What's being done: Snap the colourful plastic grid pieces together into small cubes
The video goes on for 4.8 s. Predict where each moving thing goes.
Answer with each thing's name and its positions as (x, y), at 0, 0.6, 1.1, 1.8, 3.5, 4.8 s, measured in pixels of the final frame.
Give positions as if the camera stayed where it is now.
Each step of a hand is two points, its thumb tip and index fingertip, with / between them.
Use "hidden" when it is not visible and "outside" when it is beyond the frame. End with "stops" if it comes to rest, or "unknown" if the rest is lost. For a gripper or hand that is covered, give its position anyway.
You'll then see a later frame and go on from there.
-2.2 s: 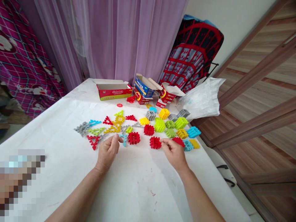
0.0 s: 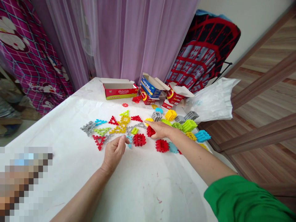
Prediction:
left hand: (125, 136)/(129, 145) (125, 136)/(129, 145) (125, 136)/(129, 144) (127, 136)/(128, 136) (147, 128)/(145, 127) (147, 131)/(144, 134)
right hand: (153, 136)/(143, 122) (152, 137)/(144, 121) (159, 128)/(154, 121) (163, 129)/(158, 124) unknown

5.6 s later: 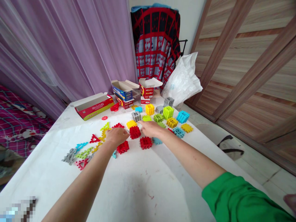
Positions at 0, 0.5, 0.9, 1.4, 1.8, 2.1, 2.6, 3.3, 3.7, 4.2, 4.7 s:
left hand: (128, 133)/(126, 136) (93, 151)/(95, 148) (88, 153)/(90, 149) stops
right hand: (143, 130)/(137, 123) (136, 135)/(129, 128) (137, 133)/(129, 124) (122, 153)/(115, 141) (123, 153)/(116, 142) (123, 154)/(115, 141) stops

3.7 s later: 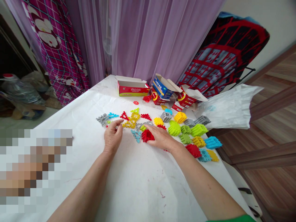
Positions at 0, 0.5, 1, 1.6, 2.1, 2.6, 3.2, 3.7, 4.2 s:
left hand: (120, 124)/(123, 121) (120, 124)/(123, 121) (120, 124)/(123, 121) (120, 124)/(123, 121) (121, 124)/(124, 121) (121, 124)/(123, 121) (121, 124)/(123, 120) (131, 130)/(134, 126) (143, 139)/(140, 132)
right hand: (148, 141)/(144, 126) (148, 141)/(144, 126) (148, 142)/(143, 126) (147, 142)/(143, 126) (159, 135)/(154, 125) (160, 142)/(154, 139) (158, 141)/(154, 135) (170, 129)/(167, 126) (171, 130)/(166, 126)

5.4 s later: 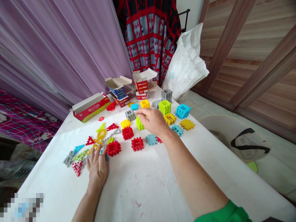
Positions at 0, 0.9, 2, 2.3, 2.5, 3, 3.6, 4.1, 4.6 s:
left hand: (101, 155)/(107, 148) (107, 156)/(108, 148) (100, 156)/(100, 148) (98, 156)/(98, 148) (96, 156)/(97, 148) (95, 157)/(96, 149) (95, 157)/(96, 149) (98, 156)/(98, 149) (112, 156)/(102, 145)
right hand: (140, 115)/(134, 114) (137, 121)/(132, 120) (129, 137)/(125, 128) (130, 135)/(125, 126) (124, 140)/(119, 130) (116, 153)/(109, 141) (116, 153)/(110, 141) (122, 140)/(117, 133) (130, 133)/(127, 131)

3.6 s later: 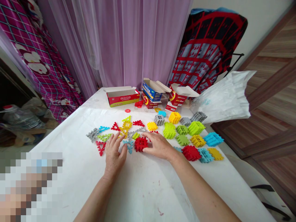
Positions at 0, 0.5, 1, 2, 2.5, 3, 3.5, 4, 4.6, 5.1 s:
left hand: (124, 143)/(125, 136) (126, 144)/(126, 137) (134, 150)/(130, 135) (127, 146)/(126, 133) (123, 142)/(122, 131) (122, 142)/(121, 133) (122, 142)/(121, 133) (122, 142)/(121, 133) (123, 143)/(122, 133) (129, 146)/(133, 141)
right hand: (144, 149)/(140, 135) (153, 139)/(149, 131) (160, 136)/(155, 132) (158, 140)/(154, 132) (157, 140)/(154, 129) (142, 148)/(141, 136) (142, 149)/(140, 136) (142, 150)/(139, 136) (143, 150)/(139, 135) (145, 150)/(143, 132)

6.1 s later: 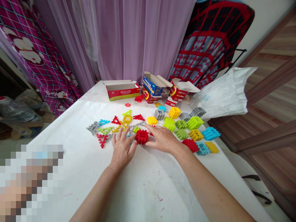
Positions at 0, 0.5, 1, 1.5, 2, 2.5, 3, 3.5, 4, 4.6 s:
left hand: (134, 141)/(137, 136) (131, 138)/(134, 134) (128, 136)/(130, 133) (128, 136)/(130, 132) (128, 136)/(130, 132) (128, 136)/(130, 132) stops
right hand: (146, 143)/(143, 126) (164, 127)/(160, 122) (158, 132)/(155, 126) (154, 135)/(150, 126) (155, 135)/(151, 125) (158, 131)/(154, 120) (193, 133)/(188, 130) (162, 134)/(159, 126) (155, 135)/(152, 127) (177, 116)/(174, 112)

